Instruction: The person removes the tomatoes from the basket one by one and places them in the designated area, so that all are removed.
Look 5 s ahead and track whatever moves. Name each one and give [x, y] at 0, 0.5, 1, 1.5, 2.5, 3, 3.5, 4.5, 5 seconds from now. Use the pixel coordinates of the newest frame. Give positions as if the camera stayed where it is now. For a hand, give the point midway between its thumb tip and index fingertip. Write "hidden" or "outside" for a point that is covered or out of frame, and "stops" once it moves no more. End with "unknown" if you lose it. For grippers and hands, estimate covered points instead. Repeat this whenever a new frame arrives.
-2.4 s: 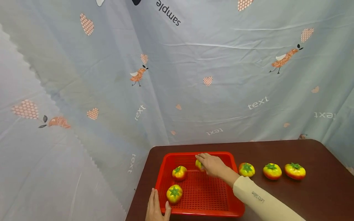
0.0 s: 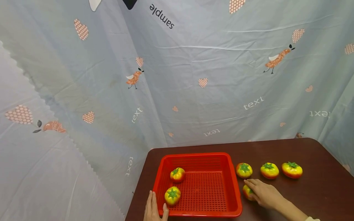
right hand: [238, 188] [237, 188] [236, 189] [237, 188] [210, 158] [170, 172] [163, 180] [164, 197] [164, 196]

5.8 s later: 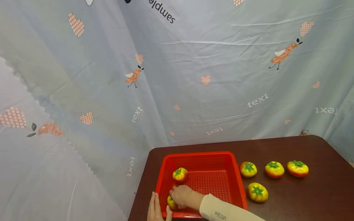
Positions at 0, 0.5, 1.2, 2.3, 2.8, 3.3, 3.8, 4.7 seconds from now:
yellow-red tomato with green stem: [174, 201] [172, 201] [196, 164] [277, 183] [277, 188] [277, 187] [277, 187] [280, 190]
right hand: [167, 198] [164, 196] [187, 162] [267, 181] [266, 184] unknown

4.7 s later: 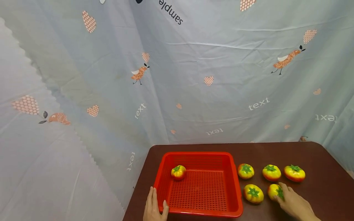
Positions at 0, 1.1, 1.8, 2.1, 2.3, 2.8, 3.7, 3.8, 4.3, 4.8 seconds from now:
right hand: [265, 190] [258, 182] [183, 160] [171, 171] [166, 175] [170, 174] stops

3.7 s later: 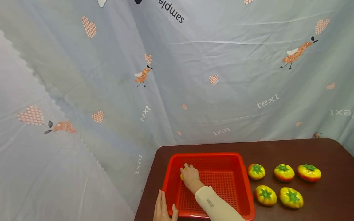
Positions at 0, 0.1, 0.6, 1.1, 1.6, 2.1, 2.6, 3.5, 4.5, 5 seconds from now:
yellow-red tomato with green stem: [186, 175] [186, 175] [186, 175] [187, 175] [187, 174] [187, 174] [193, 158] [257, 135] [321, 193] [319, 197]
right hand: [177, 174] [177, 174] [178, 175] [178, 173] [178, 174] [178, 174] [183, 158] [246, 136] [309, 192] [307, 196]

